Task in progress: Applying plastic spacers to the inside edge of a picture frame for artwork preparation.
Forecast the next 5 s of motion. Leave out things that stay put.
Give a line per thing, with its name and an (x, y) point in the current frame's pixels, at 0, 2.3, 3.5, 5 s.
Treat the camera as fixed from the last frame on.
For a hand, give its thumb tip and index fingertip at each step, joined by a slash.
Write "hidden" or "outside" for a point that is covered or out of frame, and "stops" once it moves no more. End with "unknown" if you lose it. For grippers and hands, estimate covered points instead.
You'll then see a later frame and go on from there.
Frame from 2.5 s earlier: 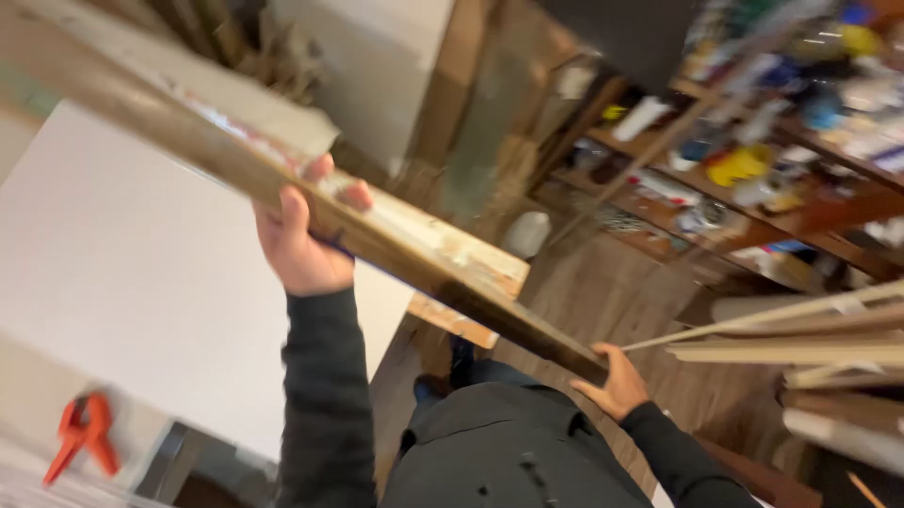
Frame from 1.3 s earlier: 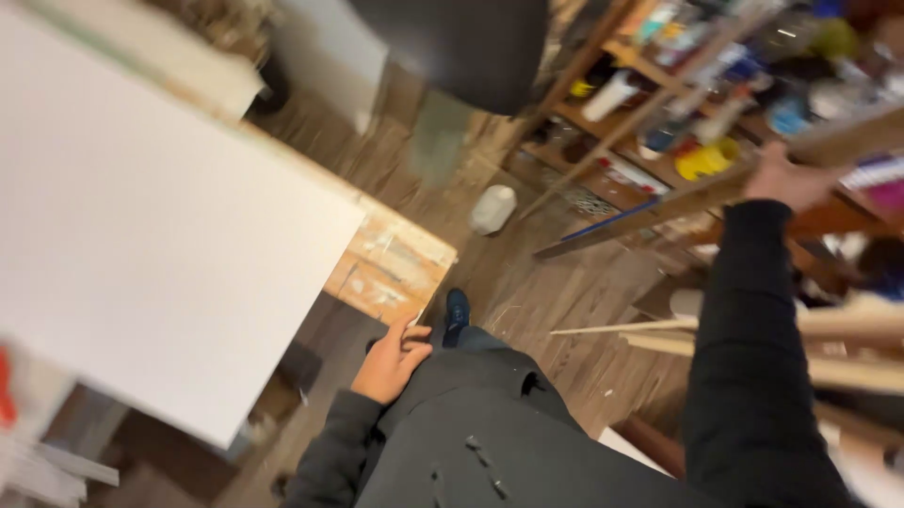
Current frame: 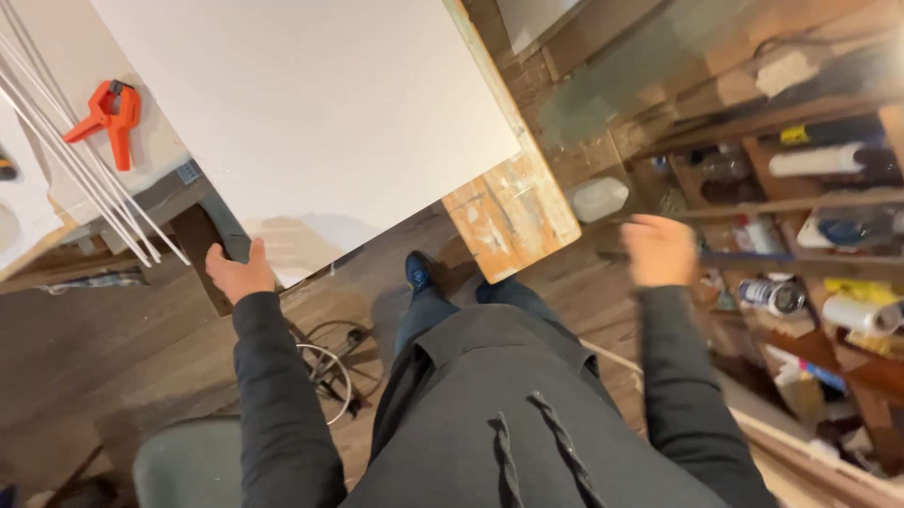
large white board: (318, 113) (772, 448) (772, 321) (868, 286)
paint-stained wooden plank: (483, 63) (483, 63) (483, 63) (614, 103)
left hand: (258, 243)/(222, 243) (604, 368)/(604, 371) (532, 333)/(527, 333) (537, 256)/(533, 253)

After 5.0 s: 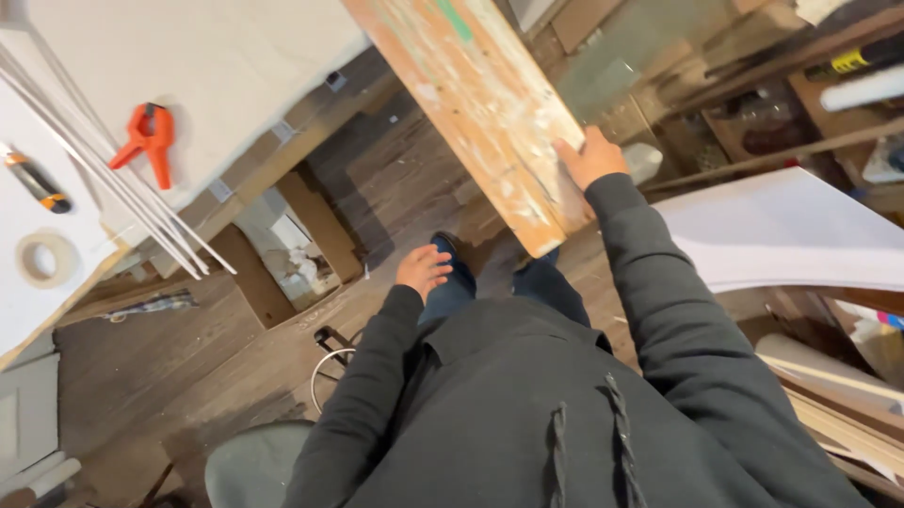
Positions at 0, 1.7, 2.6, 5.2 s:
paint-stained wooden plank: (445, 71) (592, 244) (792, 253) (817, 193)
left hand: (432, 251)/(434, 245) (490, 243)/(485, 221) (757, 265)/(750, 245) (498, 334)/(495, 334)

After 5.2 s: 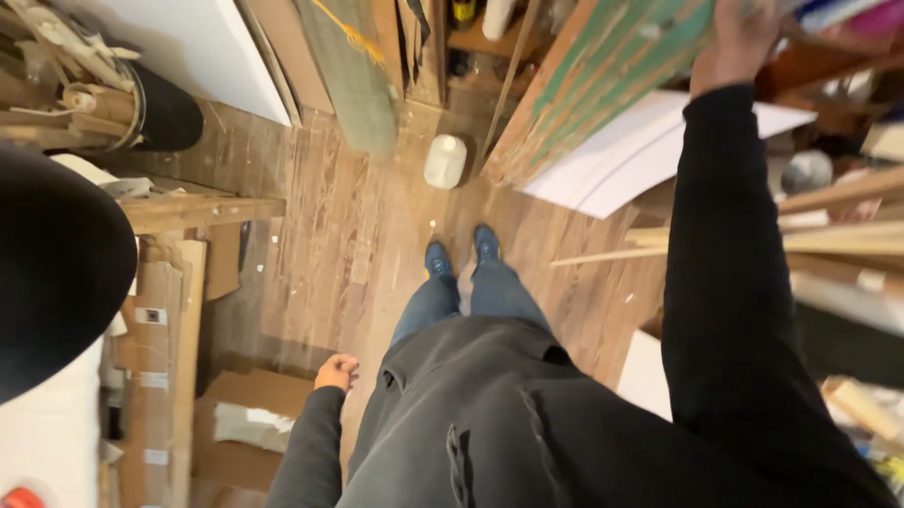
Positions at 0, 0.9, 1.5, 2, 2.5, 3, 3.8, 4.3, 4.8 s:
paint-stained wooden plank: (629, 68) outside outside hidden hidden hidden hidden hidden hidden
bunch of thin white plastic spacer strips: hidden hidden (34, 358) (29, 333) outside outside outside outside outside
left hand: (356, 358)/(355, 357) (337, 310)/(335, 308) (294, 411)/(291, 415) (205, 407)/(206, 406) outside outside outside outside outside
right hand: (731, 3)/outside (573, 96)/(578, 115) (325, 223)/(331, 214) outside outside outside outside unknown

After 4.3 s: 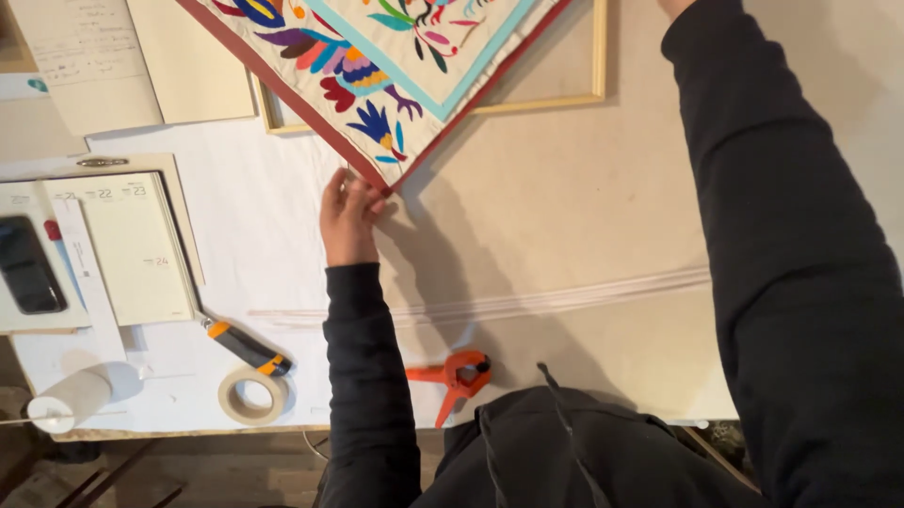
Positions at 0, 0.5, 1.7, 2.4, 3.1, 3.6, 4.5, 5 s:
bunch of thin white plastic spacer strips: (487, 305) (487, 305) (500, 306) (502, 287) (388, 298) (282, 309) stops
colorful embroidered artwork with red border: (388, 35) (458, 21) (723, 88) (723, 88) (723, 88) (723, 88) (723, 88) hidden
light wooden picture frame: (508, 63) (508, 63) (508, 63) (508, 63) (508, 63) (404, 92) (396, 119) (548, 217)
left hand: (356, 185)/(342, 168) (390, 188)/(371, 149) (543, 315)/(549, 293) (549, 292)/(542, 288) unknown

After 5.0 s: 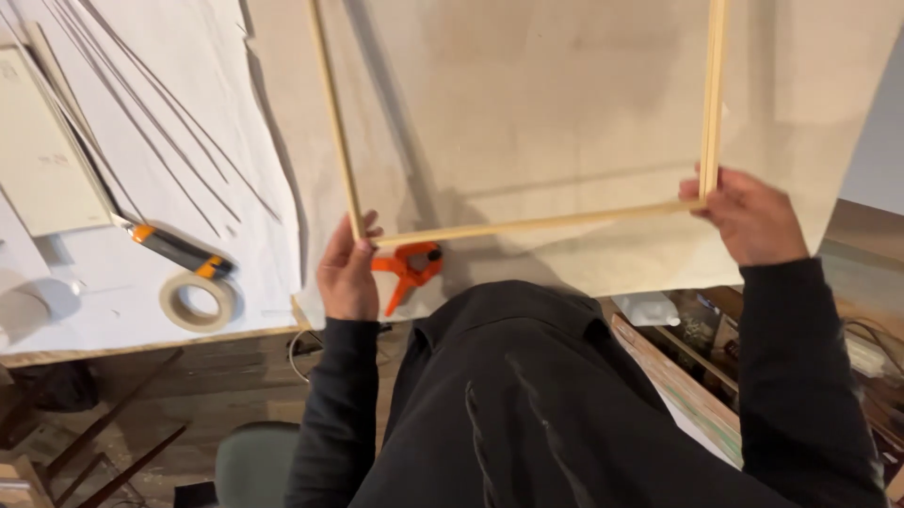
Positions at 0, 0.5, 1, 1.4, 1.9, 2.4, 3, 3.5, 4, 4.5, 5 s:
single thin white plastic spacer strip: hidden hidden hidden hidden hidden hidden (249, 229) (351, 218) (561, 261) (636, 254) (721, 242)
light wooden picture frame: (523, 78) (591, 136) (577, 138) (632, 143) stops
orange spring clamp: (405, 270) (405, 270) (405, 270) (420, 277) (364, 190) hidden hidden hidden hidden hidden hidden
left hand: (364, 239)/(352, 208) (460, 269)/(448, 246) (455, 254)/(435, 237) (444, 290)/(402, 266) (378, 206)/(331, 166) (165, 65)/(133, 57) (226, 213)/(227, 208) (325, 213)/(339, 204) (369, 251)/(373, 242) (473, 314)/(475, 310) (541, 270)/(542, 265)
right hand: (711, 190)/(696, 173) (738, 235)/(729, 217) (717, 211)/(720, 197) (738, 234)/(743, 224) (507, 292)/(504, 283) (493, 284)/(493, 275) (409, 273)/(408, 259) (492, 303)/(492, 302) (751, 326)/(752, 325) (811, 268)/(820, 264) (760, 239)/(756, 230)

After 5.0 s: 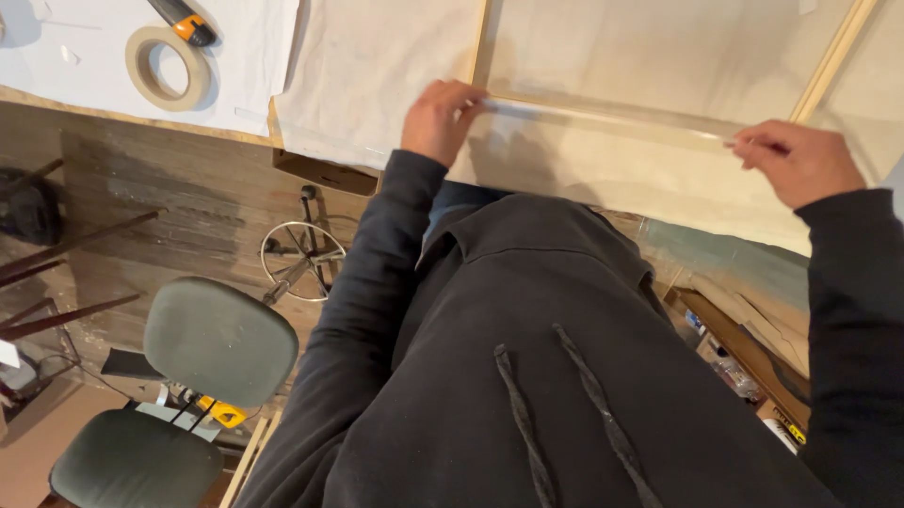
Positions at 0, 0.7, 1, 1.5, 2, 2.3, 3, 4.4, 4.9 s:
single thin white plastic spacer strip: (692, 131) (695, 122) (701, 131) (753, 149) (757, 152) (750, 149) (668, 155) (629, 151) (629, 151)
black and orange utility knife: (179, 14) (179, 14) (179, 14) (179, 14) (179, 14) (179, 14) (179, 14) outside (585, 139)
left hand: (478, 108)/(481, 99) (482, 103)/(480, 92) (491, 98)/(486, 97) (472, 96)/(469, 96) (466, 94)/(462, 93) (469, 92)/(467, 92) (400, 109)/(397, 106) outside (564, 143)/(576, 102)
right hand: (738, 155)/(737, 153) (717, 120)/(720, 122) (719, 129)/(725, 133) (785, 152)/(798, 156) (780, 150)/(788, 151) (779, 151)/(790, 154) (699, 158)/(712, 159) (706, 129)/(713, 125) (593, 134)/(573, 112)

